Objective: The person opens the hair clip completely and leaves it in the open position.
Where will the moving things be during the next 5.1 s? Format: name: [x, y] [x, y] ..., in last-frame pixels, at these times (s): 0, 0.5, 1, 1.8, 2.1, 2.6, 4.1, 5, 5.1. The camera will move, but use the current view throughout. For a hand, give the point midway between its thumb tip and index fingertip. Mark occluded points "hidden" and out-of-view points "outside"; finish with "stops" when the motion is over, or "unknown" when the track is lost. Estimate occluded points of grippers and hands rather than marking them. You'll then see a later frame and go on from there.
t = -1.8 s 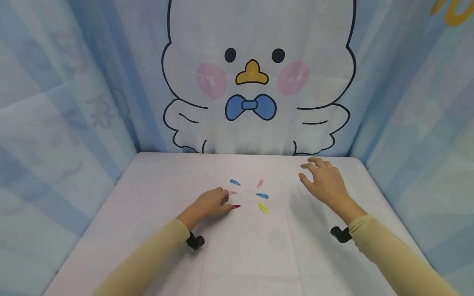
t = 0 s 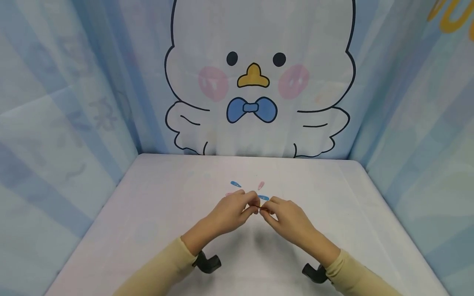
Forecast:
red hair clip: [258, 207] [261, 203] [260, 200] [258, 200] [256, 200] [256, 201] [242, 217] stops
left hand: [259, 209] [258, 203] [257, 199] [254, 198] [252, 199] [250, 201] [237, 217] stops
right hand: [262, 212] [266, 206] [266, 203] [266, 206] [266, 206] [266, 206] [269, 213] stops

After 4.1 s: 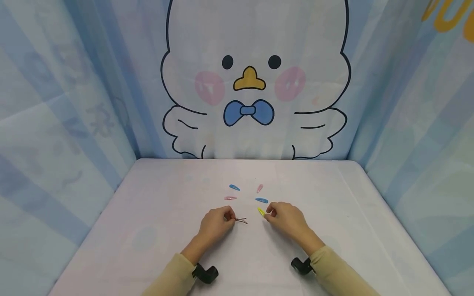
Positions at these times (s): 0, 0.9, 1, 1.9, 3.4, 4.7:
left hand: [236, 220] [234, 220] [234, 221] [232, 221] [252, 207] [257, 206]

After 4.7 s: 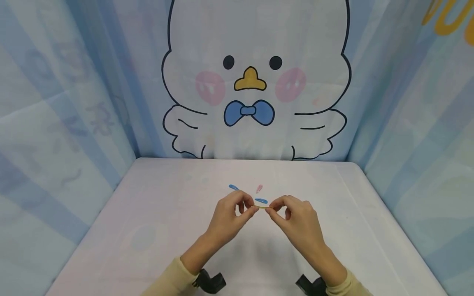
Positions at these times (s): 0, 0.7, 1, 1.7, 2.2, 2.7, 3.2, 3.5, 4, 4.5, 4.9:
yellow hair clip: [262, 207] [260, 207] [258, 206] [261, 206] [259, 207] [259, 206] [261, 205] [263, 207] [266, 214] [265, 218] [264, 219]
left hand: [257, 206] [255, 206] [254, 206] [256, 206] [253, 206] [252, 206] [249, 204] [245, 201] [239, 199] [233, 191] [229, 192]
right hand: [270, 208] [269, 209] [268, 209] [270, 210] [269, 208] [269, 209] [271, 209] [272, 210] [273, 216] [272, 221] [271, 222]

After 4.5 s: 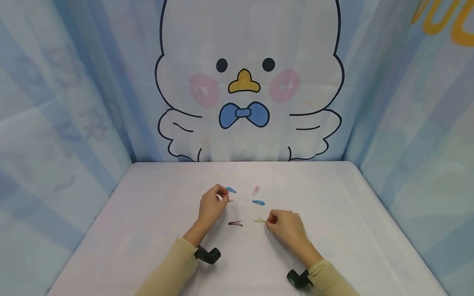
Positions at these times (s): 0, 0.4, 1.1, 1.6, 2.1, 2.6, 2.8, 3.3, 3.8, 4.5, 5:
pink hair clip: [230, 201] [230, 201] [228, 200] [228, 201] [228, 202] [229, 202] [231, 202] [244, 207] [251, 213] [252, 207] [252, 204]
left hand: [229, 194] [226, 194] [226, 200] [227, 200] [226, 202] [227, 202] [230, 202] [242, 207] [251, 211] [250, 206] [251, 203]
right hand: [269, 223] [268, 224] [268, 224] [269, 224] [270, 224] [268, 217] [266, 213] [260, 209] [255, 212] [260, 211] [260, 208]

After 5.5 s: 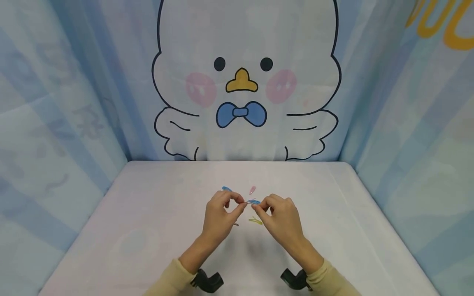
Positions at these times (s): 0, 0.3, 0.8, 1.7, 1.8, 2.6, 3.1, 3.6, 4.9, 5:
pink hair clip: [249, 203] [246, 204] [241, 204] [233, 208] stops
left hand: [246, 202] [243, 203] [237, 206] [229, 207] [229, 208] [229, 210] [228, 210] [228, 210] [231, 207] [235, 206]
right hand: [258, 209] [256, 210] [260, 211] [267, 207] [266, 205] [262, 203] [260, 202] [261, 203] [267, 203] [266, 204]

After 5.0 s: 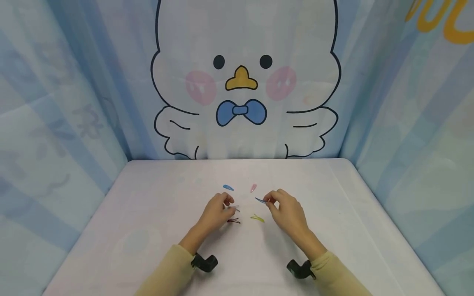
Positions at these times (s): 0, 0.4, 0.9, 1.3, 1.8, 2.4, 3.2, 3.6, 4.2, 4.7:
blue hair clip: [261, 201] [256, 204] [254, 202] [254, 199] [253, 200] [252, 200] [250, 202] [253, 199] [254, 196] [256, 201]
left hand: [236, 205] [251, 203] [249, 200] [248, 199] [247, 199] [247, 200] [247, 201] [247, 202] [240, 201] [232, 194]
right hand: [267, 202] [263, 206] [262, 204] [262, 201] [260, 202] [260, 202] [258, 206] [260, 205] [260, 198] [262, 202]

